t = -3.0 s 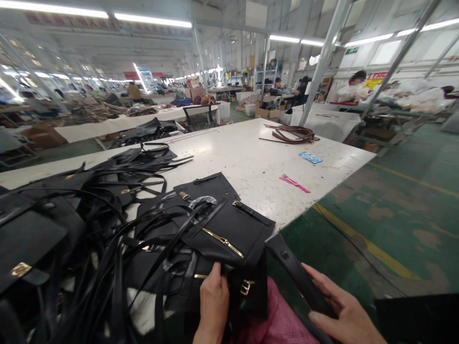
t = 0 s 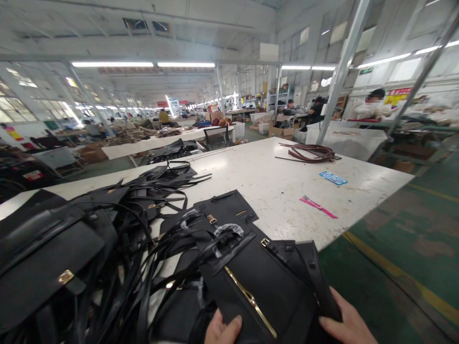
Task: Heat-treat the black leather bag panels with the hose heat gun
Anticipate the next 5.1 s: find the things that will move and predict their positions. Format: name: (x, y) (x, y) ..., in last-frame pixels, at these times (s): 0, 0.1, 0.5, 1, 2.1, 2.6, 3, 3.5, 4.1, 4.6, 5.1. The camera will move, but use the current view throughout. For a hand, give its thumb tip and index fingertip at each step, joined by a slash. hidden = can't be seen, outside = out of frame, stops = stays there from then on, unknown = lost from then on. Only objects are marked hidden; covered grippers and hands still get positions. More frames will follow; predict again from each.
black hose heat gun: (319, 285) (322, 277) (316, 249) (263, 263) (326, 268) (321, 264) (293, 236) (327, 259) (290, 243) (288, 244) (292, 239)
black leather bag panel with gold zipper: (255, 287) (255, 286) (255, 283) (246, 286) (61, 189) (126, 191) stops
black leather bag panel with gold zipper: (183, 306) (183, 306) (183, 306) (183, 306) (183, 306) (240, 277) (242, 273) (216, 238) (215, 241) (214, 243) (219, 258)
right hand: (323, 315)/(310, 290) (321, 300)/(313, 282) (313, 268)/(311, 246) (275, 279)/(253, 257) (328, 299)/(323, 256) (314, 267)/(305, 245) (288, 230)/(283, 223) (323, 260)/(315, 237) (286, 242)/(279, 225) (281, 243)/(275, 229) (287, 241)/(284, 225)

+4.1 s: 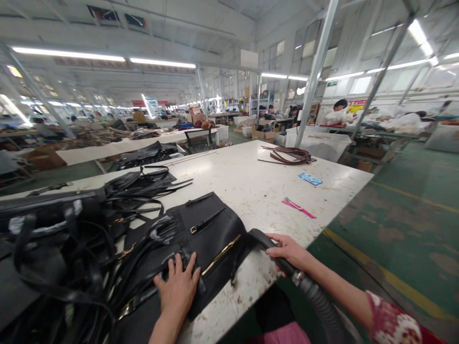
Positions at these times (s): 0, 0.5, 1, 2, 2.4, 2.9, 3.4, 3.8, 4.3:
black hose heat gun: (274, 252) (272, 254) (276, 248) (267, 269) (235, 232) (250, 238) (306, 242) (321, 250) (306, 262)
black leather bag panel with gold zipper: (194, 258) (193, 260) (199, 277) (200, 299) (202, 291) (210, 283) (208, 266) (206, 248) (203, 272)
left hand: (195, 269)/(195, 253) (195, 274)/(195, 257) (193, 297)/(195, 275) (183, 342)/(195, 305) outside/(195, 306) (174, 307)/(165, 298) unknown
right hand: (270, 252)/(263, 234) (265, 254)/(258, 238) (270, 251)/(268, 233) (263, 279)/(257, 249) (228, 228)/(227, 226) (243, 239)/(244, 219) (301, 243)/(300, 222) (321, 255)/(318, 232) (302, 265)/(296, 239)

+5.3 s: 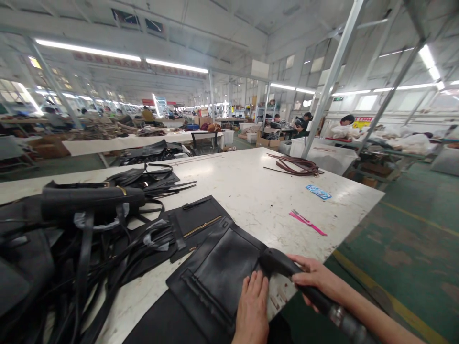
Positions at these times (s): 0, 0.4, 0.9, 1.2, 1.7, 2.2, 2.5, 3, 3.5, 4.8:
black hose heat gun: (293, 272) (255, 239) (233, 221) (244, 238) (229, 264) (171, 297) (176, 299) (267, 338) outside outside
black leather bag panel with gold zipper: (212, 287) (212, 287) (212, 287) (212, 287) (212, 287) (212, 287) (212, 287) (192, 309) (191, 323) (191, 323)
left hand: (262, 301)/(270, 280) (270, 300)/(269, 282) (269, 299)/(270, 281) (273, 309)/(271, 285) outside/(224, 310) outside/(196, 326) outside/(197, 326) (190, 328)/(191, 304) (189, 331)/(192, 303) outside
right hand: (294, 276)/(283, 254) (248, 238)/(244, 230) (226, 216)/(225, 217) (236, 231)/(235, 233) (219, 266)/(214, 247) (160, 308)/(159, 301) (164, 303)/(165, 297) outside/(248, 306) outside/(236, 328) outside

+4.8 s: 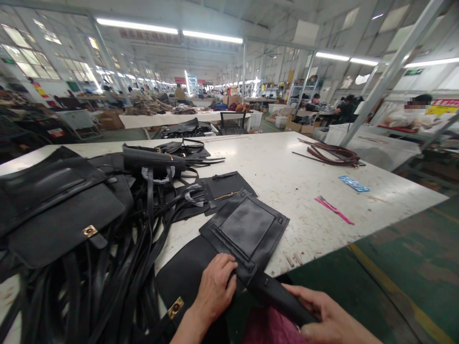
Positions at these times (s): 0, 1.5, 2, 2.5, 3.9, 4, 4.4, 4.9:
black hose heat gun: (290, 306) hidden hidden (312, 248) (286, 227) (281, 221) (292, 219) (235, 216)
black leather bag panel with gold zipper: (229, 248) (144, 205) (39, 187) stops
black leather bag panel with gold zipper: (221, 191) (221, 191) (214, 192) (224, 228) (225, 244) stops
left hand: (232, 276)/(240, 270) (117, 159)/(116, 160) (205, 193)/(204, 186) (207, 248)/(213, 233) (253, 262)/(261, 241) (253, 262)/(262, 241) (255, 264)/(261, 242) (261, 265)/(262, 247)

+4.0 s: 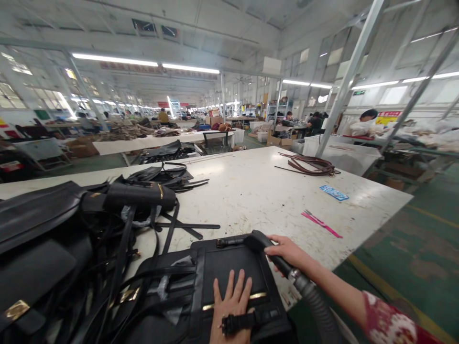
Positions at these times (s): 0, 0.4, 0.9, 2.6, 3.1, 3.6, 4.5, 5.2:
black hose heat gun: (271, 251) (283, 248) (220, 255) (224, 340) hidden hidden (239, 317) (238, 313)
left hand: (246, 311)/(254, 280) (250, 312)/(253, 281) (257, 312)/(256, 286) (259, 329)/(260, 300) unknown
right hand: (264, 247)/(260, 239) (278, 246)/(271, 234) (218, 257)/(208, 248) outside/(201, 323) unknown

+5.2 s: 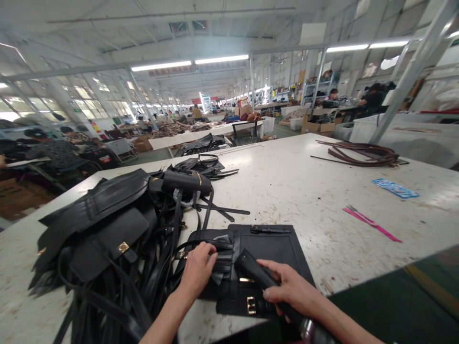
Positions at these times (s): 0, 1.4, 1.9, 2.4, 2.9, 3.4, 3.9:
black hose heat gun: (267, 283) (332, 309) (339, 332) outside outside (255, 312) (253, 311)
black leather bag panel with gold zipper: (244, 266) hidden hidden (232, 261) (235, 263) (239, 273) (240, 294)
right hand: (268, 297)/(256, 261) outside/(324, 291) unknown

